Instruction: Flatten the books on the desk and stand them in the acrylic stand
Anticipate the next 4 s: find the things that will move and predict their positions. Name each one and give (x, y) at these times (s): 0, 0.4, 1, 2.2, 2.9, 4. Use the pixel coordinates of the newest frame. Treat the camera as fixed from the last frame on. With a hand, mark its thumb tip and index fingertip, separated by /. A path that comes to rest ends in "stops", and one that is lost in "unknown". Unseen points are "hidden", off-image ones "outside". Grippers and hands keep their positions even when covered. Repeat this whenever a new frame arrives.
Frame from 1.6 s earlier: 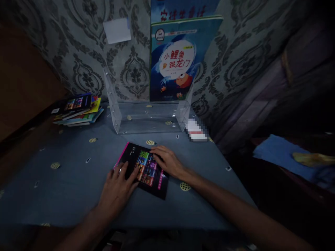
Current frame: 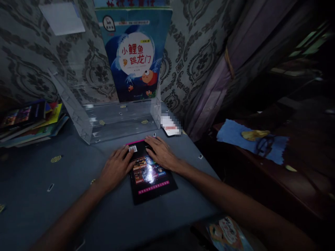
left hand: (134, 161)/(134, 151) (133, 161)/(133, 151) (133, 162)/(133, 151) (151, 152)/(155, 145) (138, 156)/(139, 148) (120, 155)/(127, 148)
right hand: (146, 149)/(141, 141) (151, 145)/(145, 140) (154, 146)/(147, 142) (174, 172)/(163, 172) (184, 196)/(172, 196) (130, 187)/(122, 171)

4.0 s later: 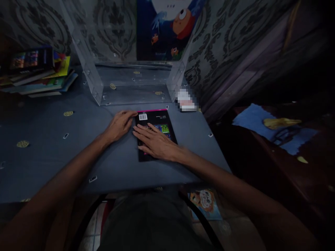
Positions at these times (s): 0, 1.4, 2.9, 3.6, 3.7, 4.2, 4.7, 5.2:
black and magenta book: (155, 133) (155, 133) (155, 134) (156, 133) (156, 130) (163, 101) (154, 133) (154, 131)
left hand: (131, 119)/(138, 114) (139, 122)/(142, 118) (146, 138)/(142, 123) (155, 132)/(148, 123) (155, 130)/(148, 120) (141, 110)/(146, 103) (128, 130)/(145, 126) (136, 120)/(139, 111)
right hand: (138, 147)/(131, 134) (163, 125)/(156, 118) (167, 138)/(162, 128) (167, 137)/(163, 126) (165, 136)/(168, 119) (178, 112)/(171, 106) (172, 127)/(161, 126) (140, 124)/(134, 110)

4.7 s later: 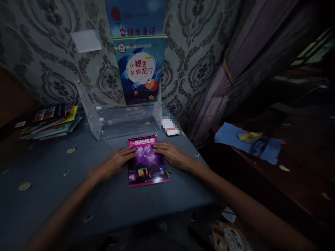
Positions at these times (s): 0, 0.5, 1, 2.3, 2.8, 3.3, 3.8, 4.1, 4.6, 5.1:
left hand: (123, 159)/(138, 154) (129, 150)/(132, 141) (130, 149)/(131, 142) (159, 184)/(170, 181) (149, 184)/(168, 182) (139, 159)/(147, 153) (121, 144)/(126, 135) stops
right hand: (162, 153)/(152, 152) (133, 153)/(128, 141) (149, 145)/(146, 137) (152, 144)/(150, 136) (152, 144)/(149, 137) (152, 144)/(148, 139) (135, 146)/(125, 143) (135, 150)/(125, 148) (133, 189)/(122, 188) (133, 154)/(126, 149)

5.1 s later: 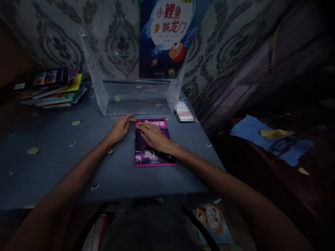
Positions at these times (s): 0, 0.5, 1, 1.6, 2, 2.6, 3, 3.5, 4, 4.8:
left hand: (129, 123)/(135, 116) (129, 123)/(135, 116) (136, 127)/(139, 120) (136, 127)/(139, 120) (137, 127)/(139, 121) (136, 164)/(152, 156) (159, 173)/(172, 168) (142, 168)/(150, 159) (140, 141)/(138, 130) (146, 131)/(141, 124)
right hand: (141, 135)/(134, 129) (162, 126)/(157, 120) (164, 129)/(161, 122) (171, 154)/(166, 144) (173, 165)/(168, 155) (173, 165)/(169, 155) (173, 165)/(168, 155) (173, 161)/(168, 151) (167, 138)/(163, 128) (162, 125)/(161, 118)

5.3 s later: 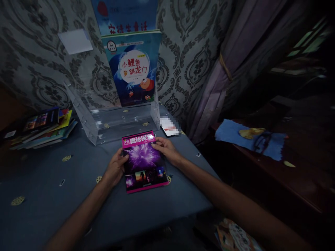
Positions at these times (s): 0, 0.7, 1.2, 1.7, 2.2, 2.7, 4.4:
black and magenta book: (143, 160) (132, 164) (140, 160) (141, 160) (139, 161) (141, 160) (132, 167)
left hand: (132, 154)/(129, 147) (140, 153)/(141, 148) (138, 153)/(141, 146) (138, 154)/(142, 147) (138, 154)/(142, 148) (138, 154)/(142, 148) (133, 148)/(132, 147)
right hand: (150, 145)/(150, 143) (151, 149)/(152, 145) (156, 145)/(154, 143) (141, 192)/(134, 183) (138, 186)/(140, 190) unknown

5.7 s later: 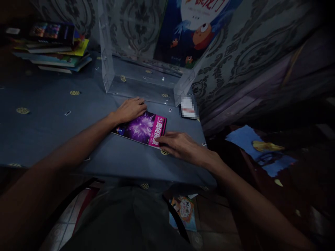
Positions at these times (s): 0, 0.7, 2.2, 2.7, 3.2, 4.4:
black and magenta book: (140, 128) (151, 132) (154, 130) stops
left hand: (145, 111)/(144, 110) (144, 117)/(147, 115) (145, 112)/(146, 108) (145, 113)/(146, 108) (147, 119)/(146, 108) (147, 119)/(144, 108)
right hand: (161, 146)/(156, 144) (175, 122)/(167, 120) (161, 118)/(163, 109) (158, 135)/(165, 119) (157, 144)/(164, 126) (159, 118)/(165, 109)

